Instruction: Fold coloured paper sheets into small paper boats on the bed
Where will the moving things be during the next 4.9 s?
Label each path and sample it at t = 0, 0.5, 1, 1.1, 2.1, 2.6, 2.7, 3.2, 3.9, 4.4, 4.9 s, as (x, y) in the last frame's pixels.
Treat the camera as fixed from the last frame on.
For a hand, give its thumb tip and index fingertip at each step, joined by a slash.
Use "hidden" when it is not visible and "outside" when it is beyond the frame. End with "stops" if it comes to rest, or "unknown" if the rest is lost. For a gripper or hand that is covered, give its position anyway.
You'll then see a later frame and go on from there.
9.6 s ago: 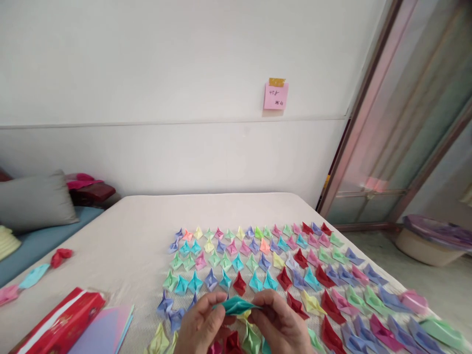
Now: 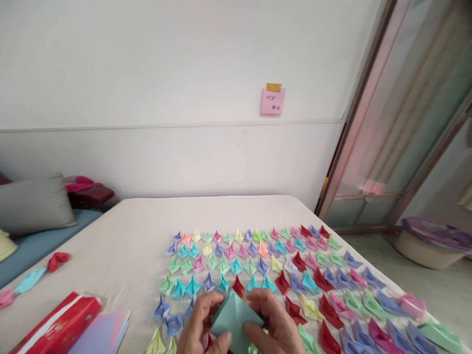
light teal folded paper: (236, 320) (235, 324) (235, 329) (235, 330) (235, 325) (238, 326) (239, 327) (237, 325) (237, 323) stops
right hand: (248, 324)/(245, 304) (246, 329)/(243, 309) (247, 335)/(238, 316) (244, 340)/(240, 327) (241, 336)/(244, 321) (238, 329)/(241, 334) (238, 325)/(239, 327) (250, 348)/(237, 338) (246, 337)/(232, 331) (245, 320)/(248, 311) (244, 310)/(253, 313)

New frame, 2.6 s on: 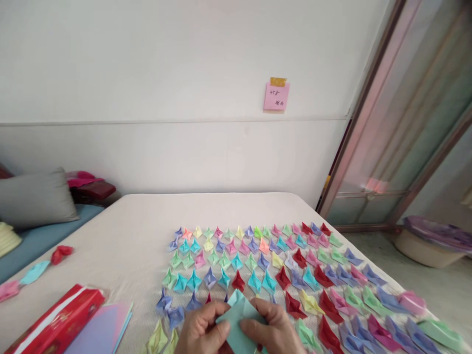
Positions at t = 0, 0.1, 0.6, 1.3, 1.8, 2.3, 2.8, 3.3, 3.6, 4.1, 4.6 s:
left hand: (233, 320)/(238, 323) (233, 320)/(239, 318) (229, 323)/(230, 332) (231, 333)/(231, 329) (231, 327)/(226, 322) (232, 328)/(228, 326) (231, 328)/(227, 324) (232, 338)/(233, 334) (235, 340)/(233, 321) (232, 310)/(232, 313) (220, 300)/(223, 318)
right hand: (239, 322)/(243, 327) (240, 318)/(241, 321) (251, 341)/(238, 331) (247, 330)/(234, 324) (246, 314)/(249, 305) (245, 304)/(254, 307) (246, 310)/(254, 305) (240, 314)/(246, 332) (239, 314)/(244, 327) (235, 314)/(241, 327) (234, 316)/(235, 327)

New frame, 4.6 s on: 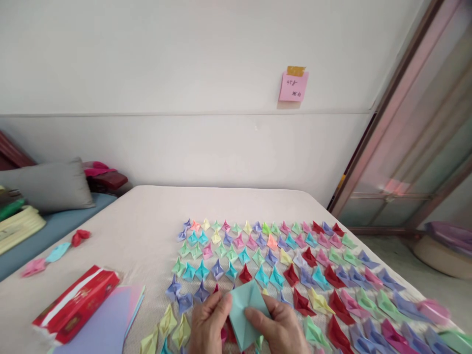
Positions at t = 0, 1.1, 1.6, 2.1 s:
light teal folded paper: (247, 311) (244, 306) (237, 298) (252, 328)
left hand: (230, 291)/(232, 307) (243, 302)/(246, 299) (236, 292)/(239, 288) (255, 328)/(250, 331)
right hand: (244, 307)/(243, 317) (244, 300)/(260, 318) (249, 310)/(251, 309) (258, 337)/(245, 293)

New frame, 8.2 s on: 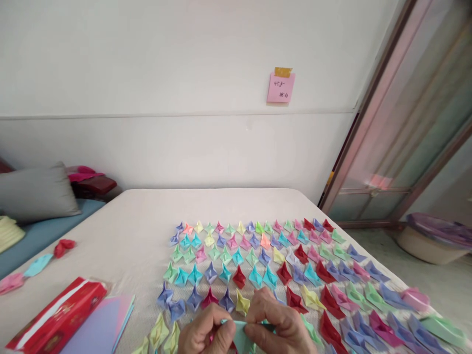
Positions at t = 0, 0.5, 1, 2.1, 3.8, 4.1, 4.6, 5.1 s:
light teal folded paper: (240, 333) (240, 329) (241, 333) (238, 311) (245, 315) (241, 326) (242, 331) (238, 314)
right hand: (246, 324)/(247, 338) (244, 319)/(245, 335) (241, 317)/(245, 332) (243, 304)/(246, 316) (253, 315)/(253, 321) (249, 323)/(251, 327) (249, 323)/(255, 324) (246, 321)/(255, 313)

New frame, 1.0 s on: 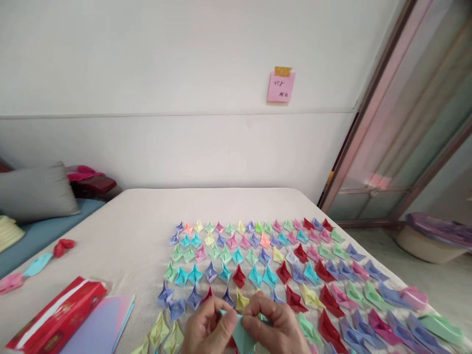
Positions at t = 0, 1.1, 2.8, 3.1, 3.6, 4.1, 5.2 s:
light teal folded paper: (241, 331) (239, 310) (245, 314) (242, 324) (242, 329) (239, 313) (230, 317)
right hand: (241, 316)/(245, 331) (243, 303)/(246, 314) (253, 313)/(253, 320) (250, 322)/(252, 325) (250, 321)/(255, 323) (247, 320)/(255, 311) (234, 308)/(242, 324)

